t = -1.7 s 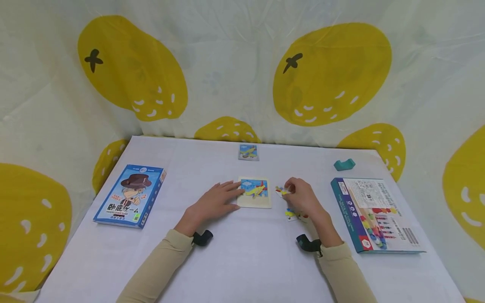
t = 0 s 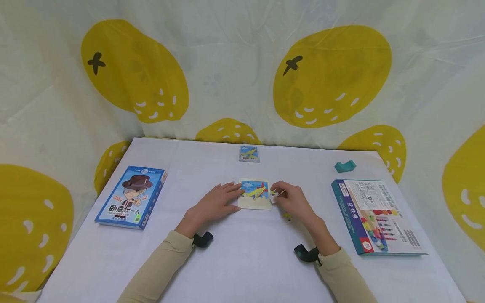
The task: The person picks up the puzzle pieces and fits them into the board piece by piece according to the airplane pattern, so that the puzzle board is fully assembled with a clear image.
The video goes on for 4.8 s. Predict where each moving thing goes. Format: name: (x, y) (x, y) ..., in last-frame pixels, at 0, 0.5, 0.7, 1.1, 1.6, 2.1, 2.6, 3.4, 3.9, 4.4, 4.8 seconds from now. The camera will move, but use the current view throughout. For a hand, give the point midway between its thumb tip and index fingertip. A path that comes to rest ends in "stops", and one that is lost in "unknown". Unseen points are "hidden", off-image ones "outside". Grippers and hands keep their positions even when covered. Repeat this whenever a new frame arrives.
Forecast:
white and multicolored puzzle piece: (274, 195) (253, 196) (248, 199) stops
yellow puzzle piece with dark tabs: (282, 194) (282, 194) (282, 194) (282, 194) (282, 194) (282, 194) (282, 192) (282, 191) (282, 191) (270, 193) (259, 198)
right hand: (278, 196) (260, 196) (255, 196) (252, 197) (252, 198) (255, 199) (273, 191) (285, 192) (285, 193) (275, 195) (265, 198)

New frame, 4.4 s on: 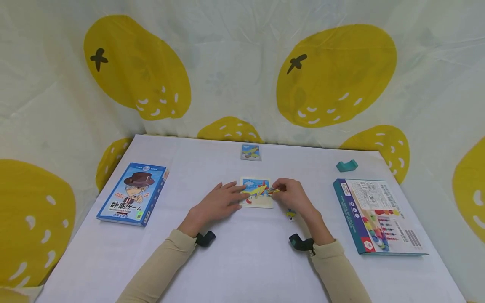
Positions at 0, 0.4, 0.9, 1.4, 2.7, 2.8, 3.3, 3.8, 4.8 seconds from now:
yellow puzzle piece with dark tabs: (272, 192) (261, 197) (258, 198) stops
yellow, blue and white puzzle piece: (291, 215) (291, 215) (291, 215) (291, 215) (291, 215) (291, 215) (292, 214) (290, 215) (267, 196)
right hand: (277, 193) (267, 197) (264, 198) (264, 198) (293, 208) (295, 211) (297, 217) (296, 214) (274, 195)

